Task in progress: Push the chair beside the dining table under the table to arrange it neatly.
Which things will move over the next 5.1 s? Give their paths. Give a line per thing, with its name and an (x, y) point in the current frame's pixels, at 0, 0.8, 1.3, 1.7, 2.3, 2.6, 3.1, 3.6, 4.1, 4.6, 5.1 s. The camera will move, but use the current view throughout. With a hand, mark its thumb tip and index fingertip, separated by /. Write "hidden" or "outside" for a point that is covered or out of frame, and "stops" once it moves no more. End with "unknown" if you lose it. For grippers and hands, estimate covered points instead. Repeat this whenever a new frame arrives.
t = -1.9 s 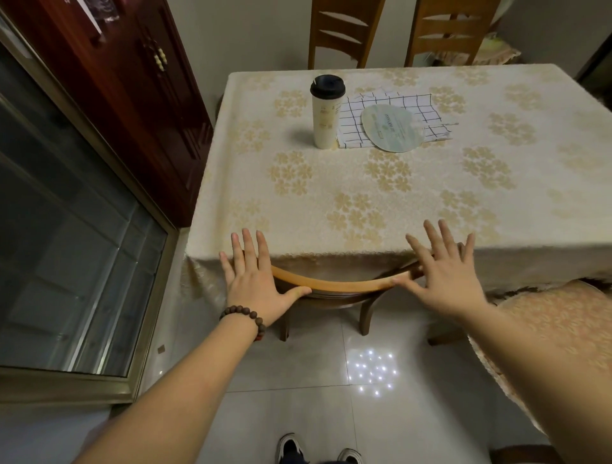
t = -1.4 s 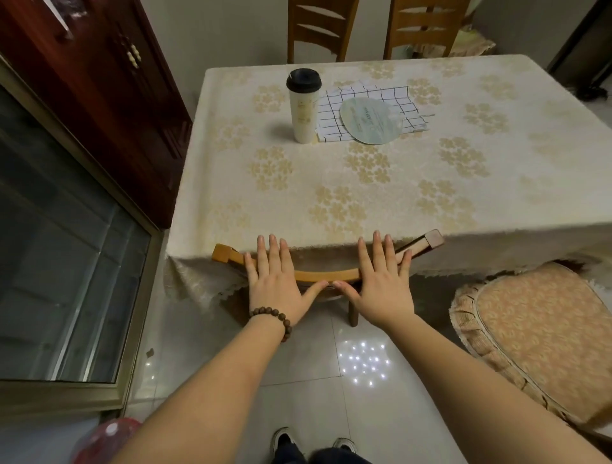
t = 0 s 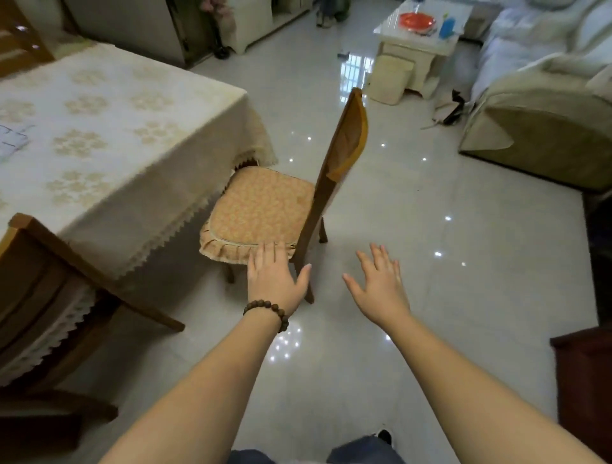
wooden dining chair with cushion: (292, 206) (292, 206) (292, 206) (289, 214) (292, 218) (276, 219) (248, 215) (240, 201) (217, 190) (207, 179) (203, 176)
left hand: (307, 260)/(278, 234) (413, 164)/(384, 147) (374, 108)/(337, 108) (372, 145)/(332, 156) (341, 167)/(333, 173) (308, 170)/(301, 177) (246, 172)/(232, 175) (229, 157)/(214, 159) (190, 151)/(177, 153) (188, 138)/(166, 139) (170, 130)/(138, 148)
right hand: (346, 271)/(360, 247) (436, 181)/(435, 162) (392, 128)/(383, 107) (361, 129)/(340, 109) (351, 122)/(351, 122) (338, 132)/(336, 126) (279, 130)/(275, 129) (260, 122)/(257, 120) (226, 116)/(224, 114) (217, 114)/(208, 106) (206, 113)/(218, 113)

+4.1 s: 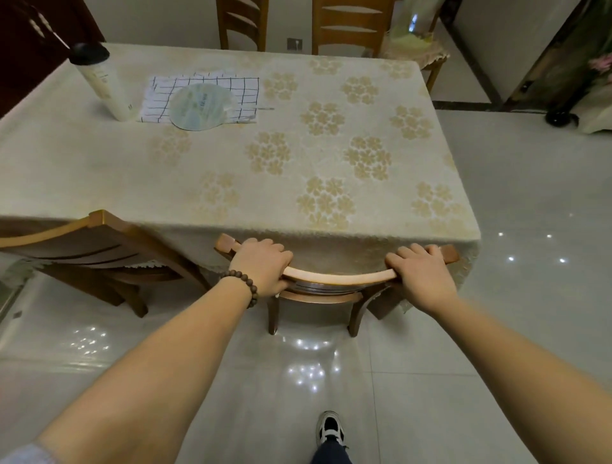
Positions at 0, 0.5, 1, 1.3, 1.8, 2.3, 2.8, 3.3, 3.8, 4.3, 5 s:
wooden dining chair with cushion: (330, 287) (330, 273) (321, 274) (326, 284) (337, 274) (320, 286) (321, 276) (319, 272) stops
left hand: (295, 276)/(284, 263) (308, 263)/(295, 237) (289, 248)/(261, 223) (300, 264)/(267, 248) (316, 249)/(283, 231) (297, 272)/(259, 265) (287, 248)/(262, 207) (289, 248)/(260, 203) (327, 282)/(304, 238) (450, 341)/(429, 292) outside/(602, 234)
right hand: (389, 274)/(391, 269) (374, 268)/(384, 242) (358, 261)/(385, 260) (373, 272)/(400, 269) (387, 263)/(410, 260) (373, 270)/(395, 265) (359, 259)/(384, 256) (358, 259)/(378, 246) (389, 289)/(407, 263) (507, 377)/(524, 356) outside

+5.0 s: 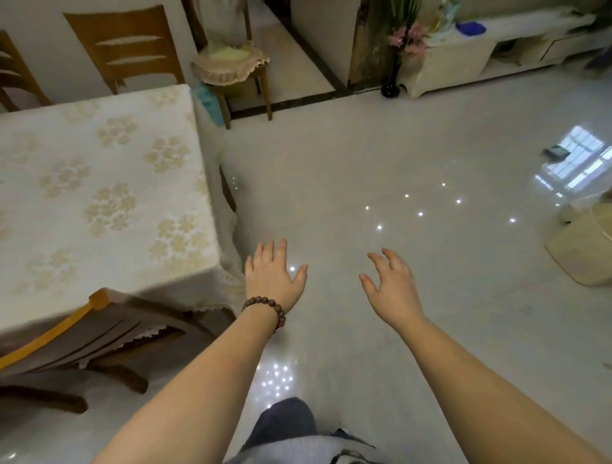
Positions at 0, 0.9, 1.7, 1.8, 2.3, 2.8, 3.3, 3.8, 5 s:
wooden dining chair with cushion: (129, 53) (129, 53) (129, 53) (129, 53) (129, 53) (129, 53) (129, 53) (143, 53) (122, 69)
left hand: (303, 260)/(281, 235) (278, 95)/(259, 86) (265, 21)/(250, 18) (258, 17)/(243, 15) outside outside outside/(124, 1) (150, 18)/(140, 22) (135, 42)/(134, 51)
right hand: (362, 274)/(370, 255) (318, 101)/(318, 94) (290, 16)/(287, 11) (283, 15)/(279, 10) outside outside (127, 6)/outside (127, 23)/(120, 24) (109, 45)/(102, 43)

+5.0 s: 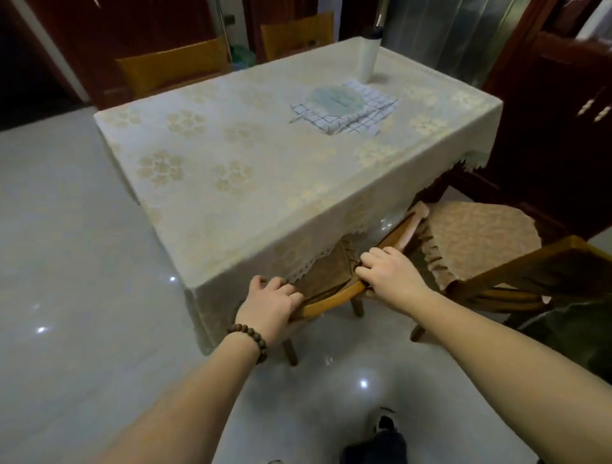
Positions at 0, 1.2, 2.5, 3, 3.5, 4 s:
wooden dining chair with cushion: (335, 292) (322, 272) (309, 270) (308, 266) (313, 254) (313, 254)
left hand: (310, 316)/(303, 300) (326, 250)/(267, 230) (311, 244)/(252, 224) (318, 240)/(263, 218) (368, 223)/(324, 216) (447, 235)/(403, 221)
right hand: (371, 302)/(371, 284) (364, 233)/(359, 210) (345, 226)/(339, 208) (353, 221)/(343, 192) (386, 201)/(375, 178) (462, 223)/(450, 201)

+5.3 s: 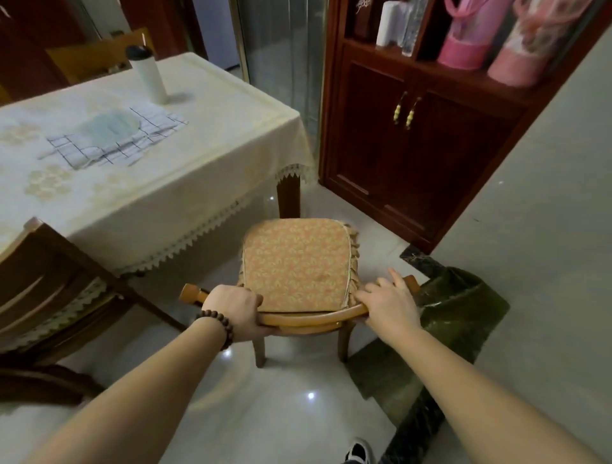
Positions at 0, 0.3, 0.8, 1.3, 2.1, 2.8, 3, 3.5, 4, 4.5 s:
wooden dining chair with cushion: (301, 292) (297, 289) (279, 270) (265, 233) (256, 187) (254, 173) (247, 177) (239, 162) (248, 142) (248, 142)
left hand: (282, 328)/(252, 310) (282, 319)/(247, 314) (276, 284)/(244, 288) (248, 217)/(222, 225) (239, 160)/(222, 165) (238, 152)/(218, 164) (226, 157)/(204, 173) (219, 151)/(199, 168) (230, 131)/(191, 128) (224, 133)/(191, 136)
right hand: (355, 313)/(351, 290) (356, 301)/(350, 286) (342, 247)/(339, 241) (312, 190)/(304, 181) (275, 131)/(273, 130) (265, 139)/(275, 138) (256, 148)/(267, 149) (248, 139)/(255, 144) (249, 112)/(246, 107) (252, 120)/(244, 110)

